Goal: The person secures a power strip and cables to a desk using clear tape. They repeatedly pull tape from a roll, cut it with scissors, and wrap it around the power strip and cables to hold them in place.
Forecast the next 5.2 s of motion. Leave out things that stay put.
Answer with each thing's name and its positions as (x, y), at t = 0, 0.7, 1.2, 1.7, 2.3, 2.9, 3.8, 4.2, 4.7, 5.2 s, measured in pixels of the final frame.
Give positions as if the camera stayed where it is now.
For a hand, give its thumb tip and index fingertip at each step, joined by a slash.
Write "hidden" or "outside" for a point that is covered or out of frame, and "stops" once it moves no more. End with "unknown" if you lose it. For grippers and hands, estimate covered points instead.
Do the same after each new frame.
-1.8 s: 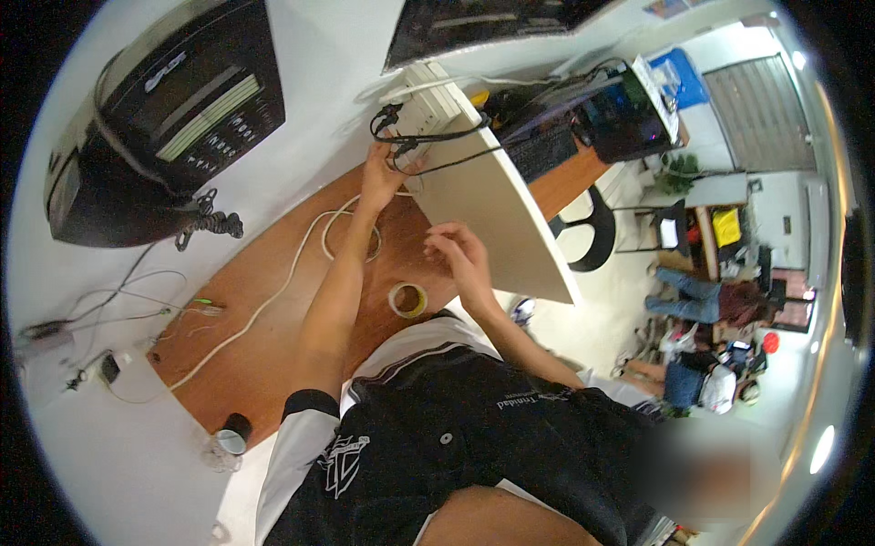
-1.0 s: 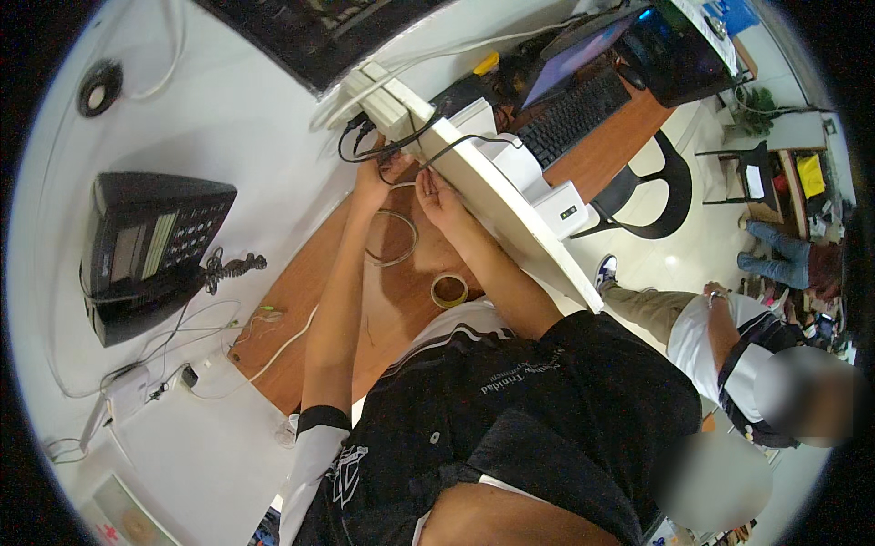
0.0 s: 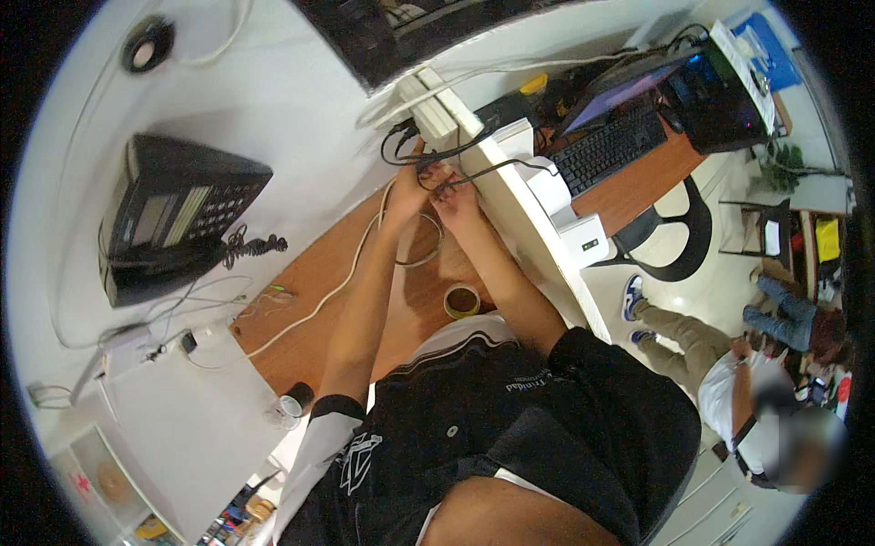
roll of clear tape: (462, 300) (462, 300) (462, 300) (462, 300) (462, 300) (462, 300) (462, 300) (462, 300) (469, 325) (445, 354)
white power strip with red switch: (432, 147) (435, 147) (423, 141) (428, 147) (426, 151) (430, 162) (438, 179) (426, 207) stops
left hand: (450, 170)/(423, 139) (452, 169)/(456, 142) (445, 159)/(445, 134) (441, 157)/(449, 140) (417, 158)/(423, 145) (403, 170)/(418, 157) (421, 175)/(430, 171) (431, 261)/(436, 253) (461, 316)/(472, 311) (429, 339)/(436, 323)
right hand: (455, 170)/(445, 168) (474, 154)/(467, 151) (461, 144)/(455, 142) (463, 156)/(457, 149) (604, 294)/(591, 248) (493, 190)/(473, 119) (486, 358)/(487, 339) (476, 314)/(486, 291) (490, 320)/(484, 310) (452, 370)/(452, 350)

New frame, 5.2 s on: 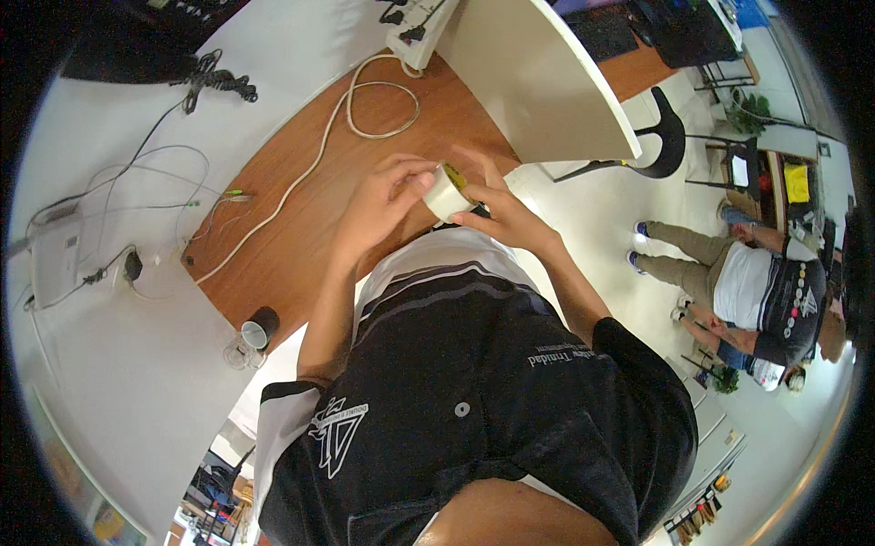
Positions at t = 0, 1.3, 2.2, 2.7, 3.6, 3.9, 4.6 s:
roll of clear tape: (448, 192) (447, 184) (597, 342) (606, 416) (639, 417) (636, 422) (655, 417)
yellow-handled scissors: hidden hidden (639, 440) (639, 440) (627, 438) (640, 437) (613, 340)
left hand: (427, 178)/(431, 166) (424, 163)/(419, 155) (621, 322)/(622, 313) (623, 416)/(620, 406) (619, 426)/(621, 429) (633, 432)/(632, 429) (596, 321)/(592, 318)
right hand: (454, 224)/(451, 201) (428, 184)/(433, 161) (595, 321)/(600, 315) (614, 408)/(616, 403) (632, 421)/(628, 419) (631, 426)/(627, 424) (659, 416)/(659, 413)

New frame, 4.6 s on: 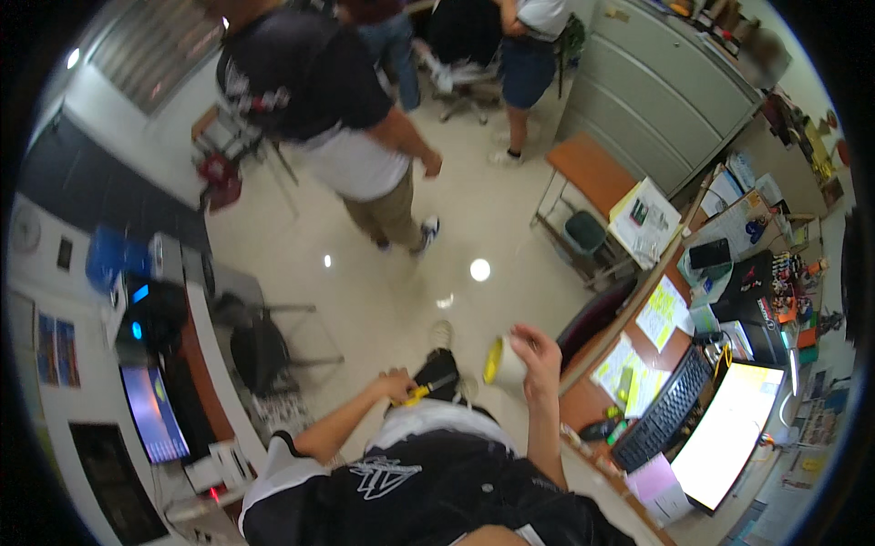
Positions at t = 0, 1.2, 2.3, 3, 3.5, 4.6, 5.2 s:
roll of clear tape: (505, 363) outside outside outside outside outside outside
yellow-handled scissors: (424, 390) outside outside outside outside outside outside
left hand: (410, 403)/(416, 396) outside outside outside outside outside outside
right hand: (512, 344)/(516, 328) outside outside outside outside outside outside

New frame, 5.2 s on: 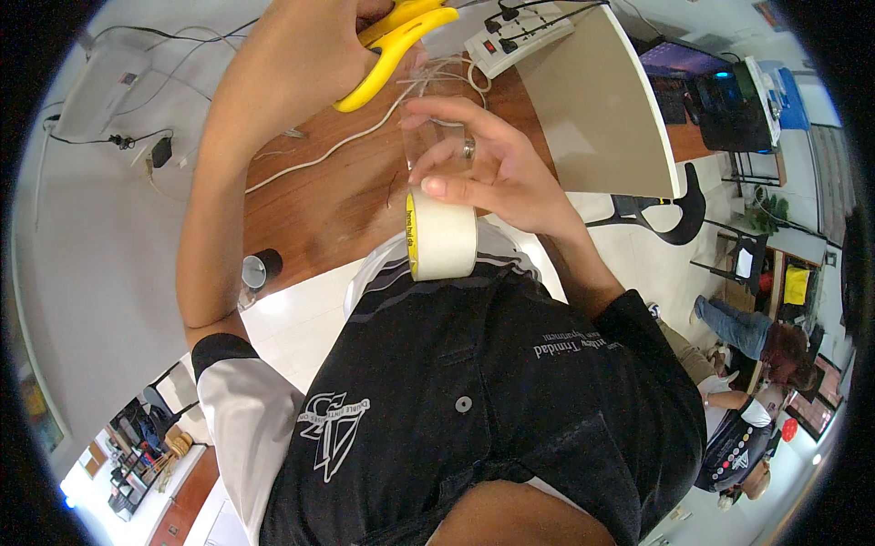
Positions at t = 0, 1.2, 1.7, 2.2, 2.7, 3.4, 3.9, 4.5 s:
roll of clear tape: (442, 233) (472, 233) (468, 229) (474, 210) (473, 187) (455, 175) (446, 188) (440, 187)
yellow-handled scissors: (407, 30) (379, 162) (377, 156) (365, 160) (389, 165) stops
cut strip of clear tape: hidden hidden hidden (491, 116) (515, 136) (541, 144) (509, 162) (452, 117)
left hand: (432, 47)/(416, 3) (353, 210)/(377, 161) (353, 199)/(378, 161) (352, 192)/(362, 154) (408, 183)/(403, 168) (464, 200)/(457, 189) (460, 175)/(459, 167) (433, 117)/(430, 114)
right hand: (427, 192)/(408, 108) (461, 192)/(459, 95) (452, 188)/(451, 90) (476, 173)/(501, 93) (482, 162)/(520, 120) (501, 168)/(565, 138) (536, 173)/(550, 134) (484, 130)/(496, 113)

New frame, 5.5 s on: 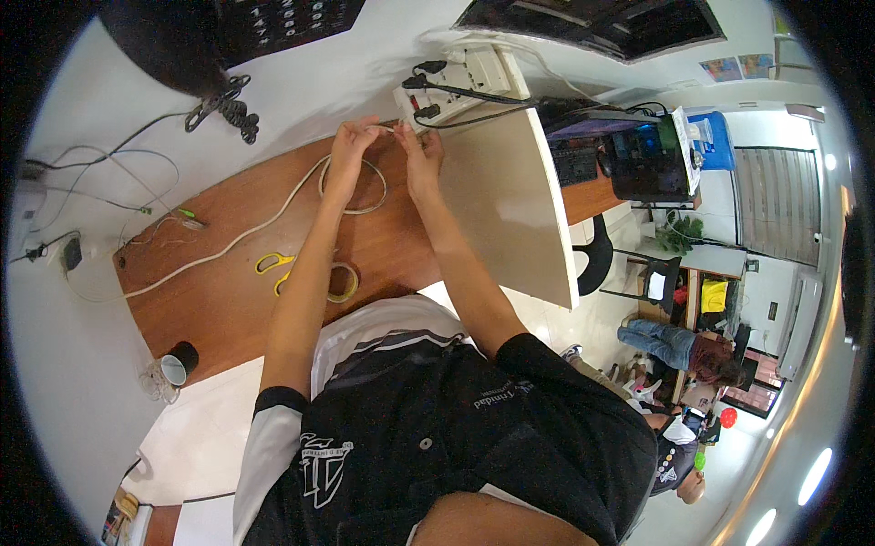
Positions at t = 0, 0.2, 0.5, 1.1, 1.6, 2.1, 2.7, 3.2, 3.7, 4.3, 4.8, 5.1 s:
white power strip with red switch: (440, 94) (454, 100) (451, 101) (460, 99) (467, 95) (468, 87) (475, 88) (476, 89) (477, 88) (468, 90) (476, 90) (476, 91)
cut strip of clear tape: (384, 127) (391, 126) (407, 125) (419, 128) (433, 108) (431, 100) (437, 100) (435, 100) (433, 102) (432, 105) (418, 136) (430, 143)
left hand: (375, 126)/(367, 126) (377, 119)/(369, 123) (401, 110)/(397, 109) (412, 119)/(403, 113) (449, 105)/(424, 101) (450, 104)/(417, 95) (454, 107)/(429, 100) (458, 106)/(426, 99) (459, 112)/(422, 96) (460, 115)/(426, 104) (416, 128)/(407, 124) (424, 134)/(420, 129)
right hand: (409, 125)/(411, 119) (426, 126)/(434, 118) (430, 123)/(438, 119) (447, 123)/(444, 122) (450, 123)/(445, 122) (449, 116)/(437, 110) (451, 120)/(435, 113) (449, 112)/(430, 110) (455, 109)/(436, 106) (488, 117)/(453, 109) stops

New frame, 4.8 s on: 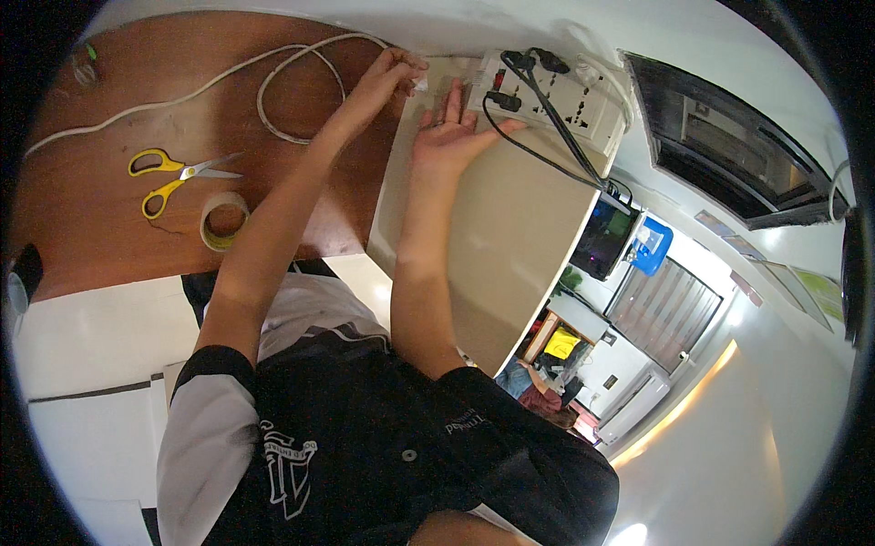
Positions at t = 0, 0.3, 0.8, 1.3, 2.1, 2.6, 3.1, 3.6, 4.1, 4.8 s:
cut strip of clear tape: (417, 83) (421, 98) (414, 97) (454, 92) (460, 87) (459, 82) (464, 76) (457, 82) (456, 91) (460, 89)
left hand: (423, 75)/(413, 63) (425, 86)/(420, 76) (420, 73)/(421, 71) (456, 78)/(456, 73) (464, 85)/(461, 71) (466, 91)/(458, 66) (464, 95)/(455, 62) (455, 97)/(431, 66) (431, 94)/(427, 85) (461, 87)/(436, 80)
right hand: (522, 129)/(479, 87) (523, 126)/(470, 88) (529, 134)/(469, 120) (530, 134)/(466, 122) (532, 135)/(473, 118) stops

